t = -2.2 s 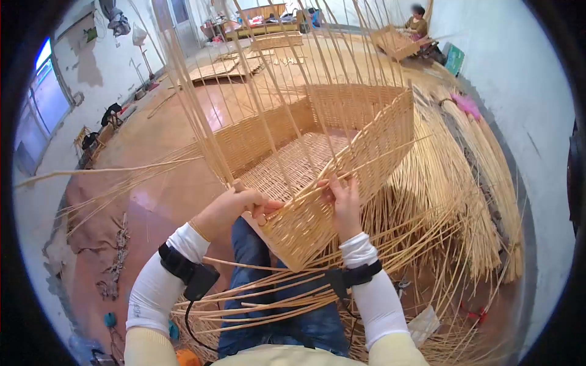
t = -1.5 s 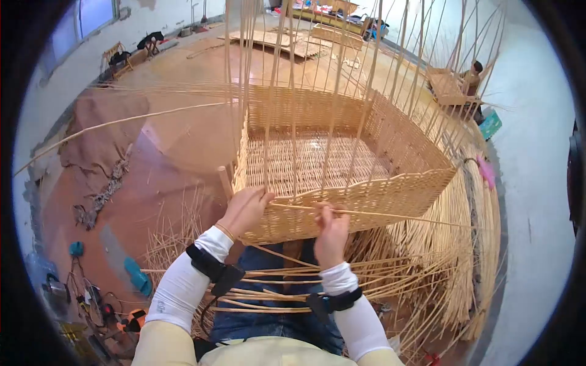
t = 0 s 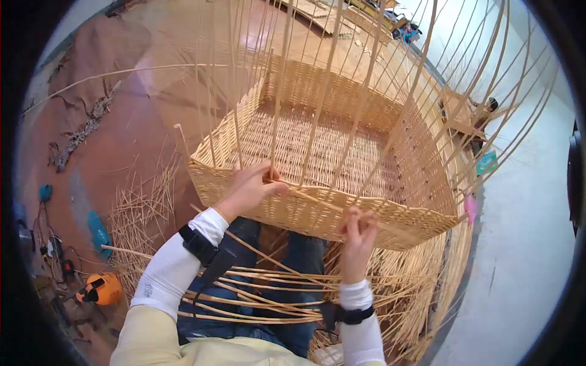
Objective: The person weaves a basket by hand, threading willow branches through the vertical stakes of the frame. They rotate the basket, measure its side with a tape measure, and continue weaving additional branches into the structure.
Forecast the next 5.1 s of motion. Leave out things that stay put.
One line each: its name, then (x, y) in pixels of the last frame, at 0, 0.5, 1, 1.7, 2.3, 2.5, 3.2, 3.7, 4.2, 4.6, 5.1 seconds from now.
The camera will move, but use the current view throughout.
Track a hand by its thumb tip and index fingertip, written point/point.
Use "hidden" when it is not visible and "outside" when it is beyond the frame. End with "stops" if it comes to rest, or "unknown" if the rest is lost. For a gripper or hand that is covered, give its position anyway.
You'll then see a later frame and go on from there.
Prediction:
rectangular wicker basket: (325, 160) (319, 155) (322, 158) (305, 160) (304, 155) (304, 159) (304, 165) (313, 165) (319, 168) (318, 167) (316, 162)
single willow branch: (353, 214) (355, 210) (377, 215) (371, 252) (407, 207) (426, 280) (422, 285) (420, 289) (405, 227) (434, 202) (406, 219)
left hand: (286, 183)/(278, 180) (265, 165)/(254, 167) (309, 177)/(298, 177) (250, 143)/(240, 132) (300, 176)/(291, 183) (301, 180)/(288, 172) (360, 217)/(346, 214) (392, 257)/(402, 244) (393, 262)/(392, 247) (387, 253)/(387, 252) (393, 261)/(402, 249)
right hand: (353, 218)/(356, 216) (348, 203)/(358, 196) (371, 215)/(373, 214) (349, 232)/(353, 223) (404, 203)/(421, 185) (409, 267)/(415, 252) (457, 246)/(488, 233) (412, 276)/(404, 265) (416, 224)/(415, 212) (454, 192)/(455, 179) (409, 216)/(404, 210)

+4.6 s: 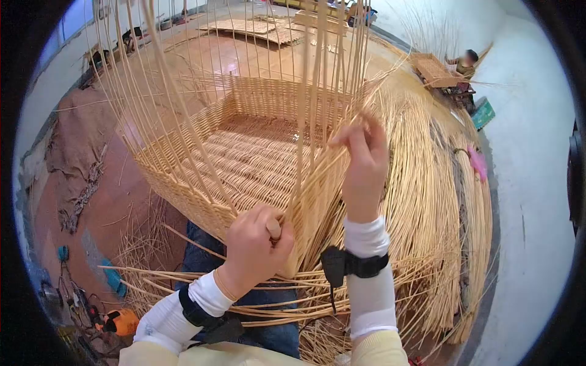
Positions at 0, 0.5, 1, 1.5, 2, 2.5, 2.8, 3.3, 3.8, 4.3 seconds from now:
rectangular wicker basket: (252, 165) (252, 161) (265, 145) (253, 156) (233, 151) (264, 159) (250, 165) (254, 170) stops
single willow branch: (334, 148) (316, 183) hidden hidden hidden hidden hidden hidden hidden hidden
small bunch of willow branches: (288, 295) (288, 295) (288, 295) (278, 279) (278, 286) (290, 288) (288, 288) (306, 288) (317, 287) (307, 282)
left hand: (287, 226)/(282, 223) (296, 234)/(294, 215) (107, 156)/(98, 150) (123, 227)/(139, 249) (122, 217)/(153, 239) (352, 191)/(342, 196) (303, 256)/(304, 238) (223, 308)/(226, 301) (209, 323)/(222, 315) (219, 311)/(219, 320)
right hand: (353, 125)/(357, 111) (316, 178)/(312, 173) (385, 209)/(390, 201) (286, 282)/(294, 272) (284, 295)/(291, 294) (288, 306)/(292, 299) (324, 320)/(330, 314) (307, 325)/(305, 319) (356, 310)/(359, 300) (364, 259)/(355, 266)

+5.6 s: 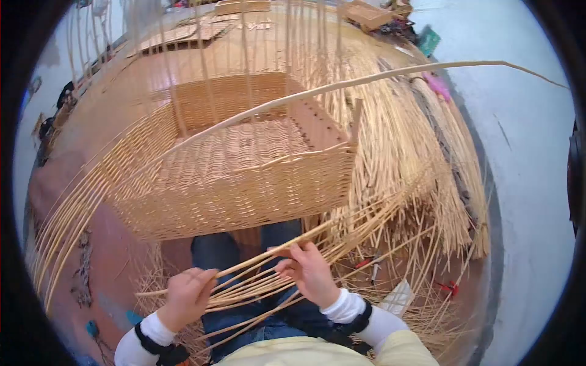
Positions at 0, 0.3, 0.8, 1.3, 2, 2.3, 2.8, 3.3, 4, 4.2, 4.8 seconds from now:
rectangular wicker basket: (233, 160) (233, 160) (233, 160) (233, 160) (233, 160) (225, 166) (227, 160) (217, 164) stops
single willow branch: (288, 245) (309, 238) (343, 249) (325, 195) (261, 187) (302, 192) (322, 151) (209, 84) (270, 206) (303, 201) (358, 171)
left hand: (218, 285)/(218, 276) (189, 283)/(192, 281) (196, 273)/(195, 271) (251, 188)/(246, 179) (162, 187)/(165, 169) (219, 181)/(207, 176) (218, 183)/(208, 183) (205, 166)/(204, 178) (222, 171)/(205, 178) (208, 176)/(194, 180) (257, 181)/(242, 176)
right hand: (296, 243)/(288, 244) (305, 233)/(304, 231) (298, 255)/(302, 241) (314, 185)/(318, 180) (300, 183)/(298, 177) (296, 186)/(297, 183) (288, 164)/(297, 157) (192, 90)/(198, 49) (255, 214)/(243, 204) (281, 213)/(261, 206) (354, 171)/(369, 160)

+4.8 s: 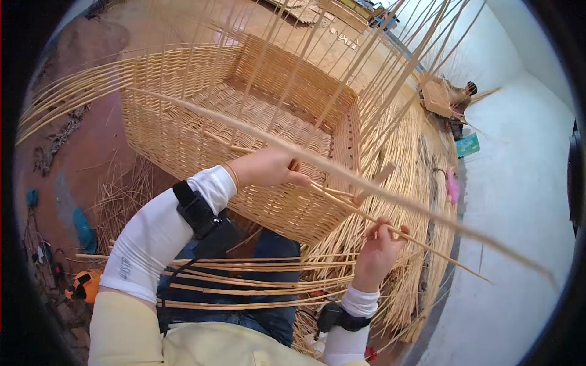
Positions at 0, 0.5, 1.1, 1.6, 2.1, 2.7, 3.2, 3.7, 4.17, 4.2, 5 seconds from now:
rectangular wicker basket: (247, 135) (249, 135) (244, 137) (241, 129) (233, 118) (256, 120) (272, 130) (277, 133) (272, 140) (272, 139) (274, 132)
single willow branch: (389, 228) (388, 88) (410, 235) (391, 225) (395, 230) (376, 283) (301, 300) (325, 281) (329, 185) (327, 185) (408, 178)
left hand: (308, 185)/(292, 171) (307, 176)/(290, 169) (327, 176)/(303, 159) (244, 133)/(269, 146) (241, 200)/(277, 208) (194, 163)/(206, 164) (293, 134)/(285, 132) (281, 225)/(288, 218) (281, 222)/(284, 211) (279, 222)/(282, 211) (214, 200)/(203, 196)
right hand: (388, 227)/(401, 224) (370, 114)/(387, 75) (419, 241)/(411, 229) (399, 223)/(397, 214) (350, 196)/(340, 178) (307, 252)/(317, 240) (271, 244)/(285, 233) (298, 256)/(304, 241) (310, 198)/(306, 198) (307, 197)/(303, 196) (304, 187)/(324, 171)

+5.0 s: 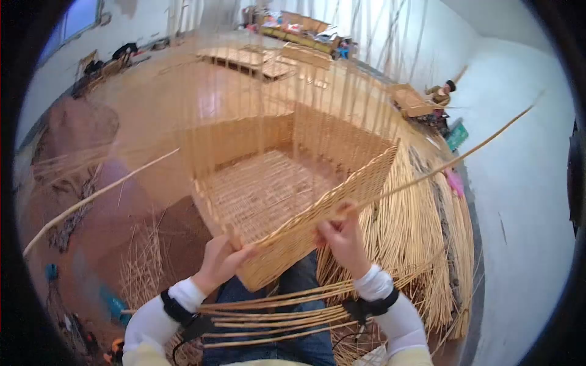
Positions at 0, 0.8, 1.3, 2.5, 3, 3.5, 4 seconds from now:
rectangular wicker basket: (279, 188) (274, 195) (291, 191) (249, 179) (249, 185) (266, 185) (265, 175)
single willow branch: (394, 190) (352, 215) (361, 204) (306, 195) (319, 215) (310, 213) (222, 103)
left hand: (255, 249)/(244, 249) (245, 251)/(229, 254) (239, 242)/(224, 239) (223, 220)/(215, 222) (223, 216)/(211, 225) (203, 197)/(199, 194) (238, 200)/(229, 205)
right hand: (321, 222)/(332, 206) (357, 213)/(353, 208) (337, 213)/(331, 208) (275, 207)/(280, 200) (298, 209)/(304, 206) (264, 209)/(263, 207) (233, 124)/(230, 92)

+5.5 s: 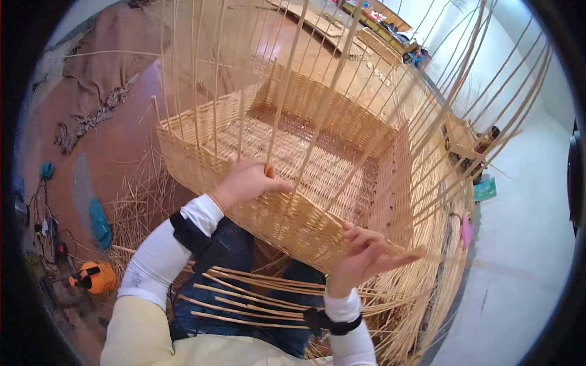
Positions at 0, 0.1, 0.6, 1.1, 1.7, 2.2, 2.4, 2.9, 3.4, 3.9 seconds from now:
rectangular wicker basket: (298, 165) (300, 169) (313, 184) (305, 187) (314, 198) (333, 211) (348, 211) (341, 215) (383, 235) (407, 235)
single willow branch: (403, 252) (415, 263) (425, 278) (433, 290) (434, 268) hidden hidden hidden hidden hidden
yellow tape measure: hidden hidden hidden hidden hidden hidden hidden (255, 342) (256, 339) (374, 305)
left hand: (288, 187)/(267, 186) (284, 185)/(264, 177) (342, 216)/(329, 208) (360, 219)/(350, 204) (382, 249)/(374, 245) (274, 190)/(275, 176) (289, 189)/(292, 177) (364, 179)/(368, 159) (346, 214)/(358, 202) (385, 319)/(371, 314)
right hand: (383, 244)/(420, 238) (389, 256)/(420, 251) (411, 188)/(431, 169) (425, 283)/(430, 273) (429, 264)/(433, 257) (423, 288)/(425, 281) (388, 327)/(390, 323) (269, 356)/(269, 356) (259, 342)/(261, 334) (366, 310)/(380, 295)

